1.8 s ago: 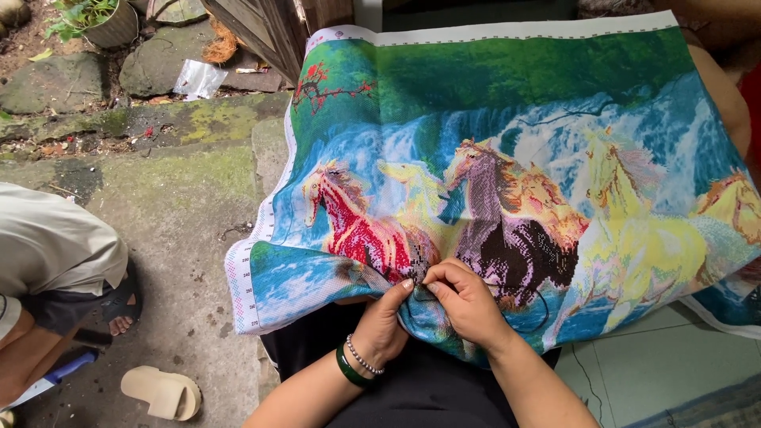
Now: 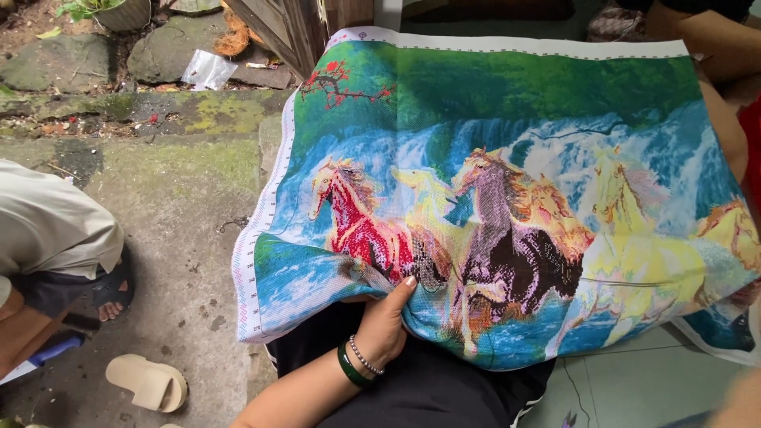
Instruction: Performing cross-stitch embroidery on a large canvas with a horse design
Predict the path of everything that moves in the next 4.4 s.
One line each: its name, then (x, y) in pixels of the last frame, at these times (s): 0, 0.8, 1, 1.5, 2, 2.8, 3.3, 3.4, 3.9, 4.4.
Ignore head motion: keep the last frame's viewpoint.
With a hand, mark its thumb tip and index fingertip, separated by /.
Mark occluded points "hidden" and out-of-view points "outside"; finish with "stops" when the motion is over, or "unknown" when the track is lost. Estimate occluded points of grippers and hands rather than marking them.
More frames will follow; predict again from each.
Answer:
embroidery needle with dark thread: hidden (420, 282) (420, 282) (419, 282) (417, 285) (407, 283) (495, 302) (514, 306) (623, 329) (425, 289)
right hand: (709, 251)/(711, 230) (431, 291)/(424, 285) (433, 292)/(424, 285) (431, 289)/(424, 284) (429, 288)/(422, 286) (419, 287)/(406, 285) unknown

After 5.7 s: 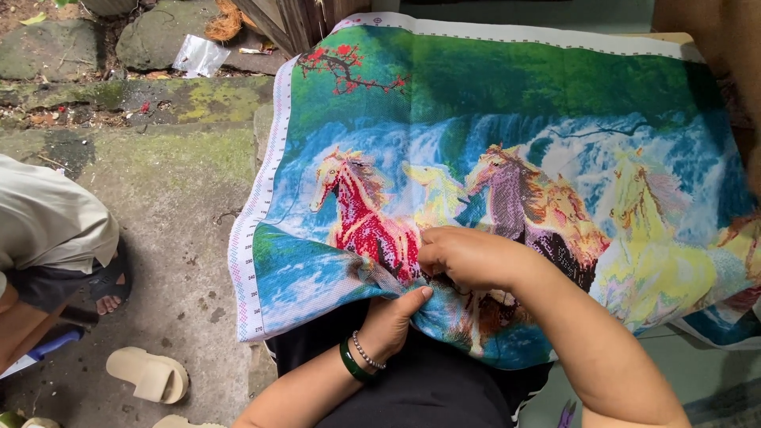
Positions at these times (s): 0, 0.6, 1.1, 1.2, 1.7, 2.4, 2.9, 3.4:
right hand: (449, 270)/(439, 274) (456, 269)/(439, 275) (453, 270)/(440, 276) (453, 270)/(439, 277) (451, 268)/(438, 278) (452, 271)/(440, 276) (450, 266)/(440, 274) (436, 259)/(427, 259)

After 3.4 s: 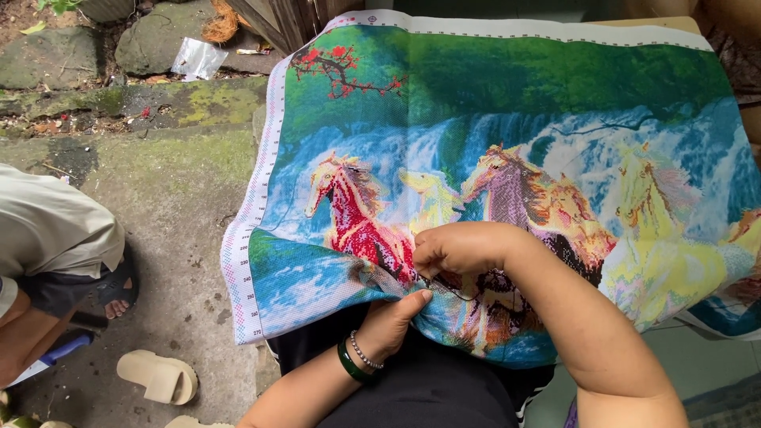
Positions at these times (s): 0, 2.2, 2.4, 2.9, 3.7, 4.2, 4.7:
embroidery needle with dark thread: (421, 277) (534, 292) (440, 286) (430, 288) stops
left hand: (424, 296)/(428, 279) (416, 283)/(420, 265) stops
right hand: (434, 259)/(425, 259) (558, 305)/(560, 290) (451, 294)/(443, 285) (441, 296)/(434, 290) stops

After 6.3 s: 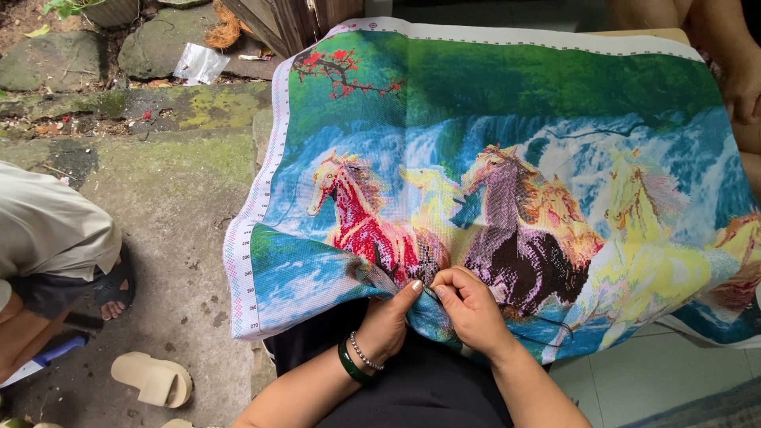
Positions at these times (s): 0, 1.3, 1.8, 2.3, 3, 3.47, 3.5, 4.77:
embroidery needle with dark thread: (428, 289) hidden hidden (427, 287) (425, 287) (423, 286) (423, 287) (411, 297)
left hand: (417, 288)/(417, 267) (421, 289)/(425, 275) (418, 288)/(420, 269) (414, 290)/(414, 272) (415, 291)/(415, 270) (414, 290)/(417, 273) (414, 290)/(417, 273) (418, 299)/(419, 285)
right hand: (438, 291)/(433, 289) (722, 299)/(705, 278) (665, 328)/(686, 329) (438, 295)/(433, 286) (436, 295)/(431, 289) (434, 292)/(429, 287) (434, 292)/(429, 287) (415, 299)/(409, 290)

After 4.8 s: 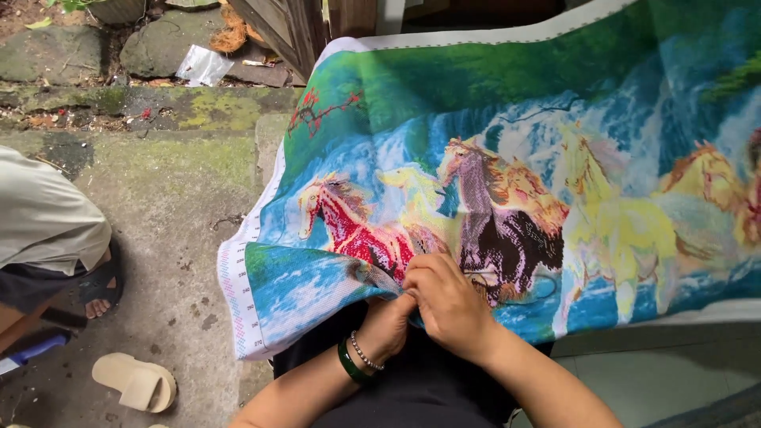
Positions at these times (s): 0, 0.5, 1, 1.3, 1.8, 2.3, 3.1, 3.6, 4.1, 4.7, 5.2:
horse-pattern cross-stitch canvas: (487, 187) (467, 189) (460, 194) (450, 200) (456, 200) (449, 198) (445, 195) (447, 194) (434, 204) (437, 199) (438, 199)
embroidery needle with dark thread: (408, 290) (548, 313) (719, 340) (412, 306) (406, 302) (413, 297) (414, 298) (412, 300) (405, 306) stops
left hand: (416, 296)/(416, 282) (415, 271)/(415, 272) (403, 299)/(426, 296) (395, 304)/(408, 313) (392, 305)/(406, 314) (398, 302)/(406, 295) (401, 304)/(413, 307) (401, 307)/(413, 308) (389, 314)/(383, 289) (389, 310)/(395, 304) (389, 311)/(398, 305)

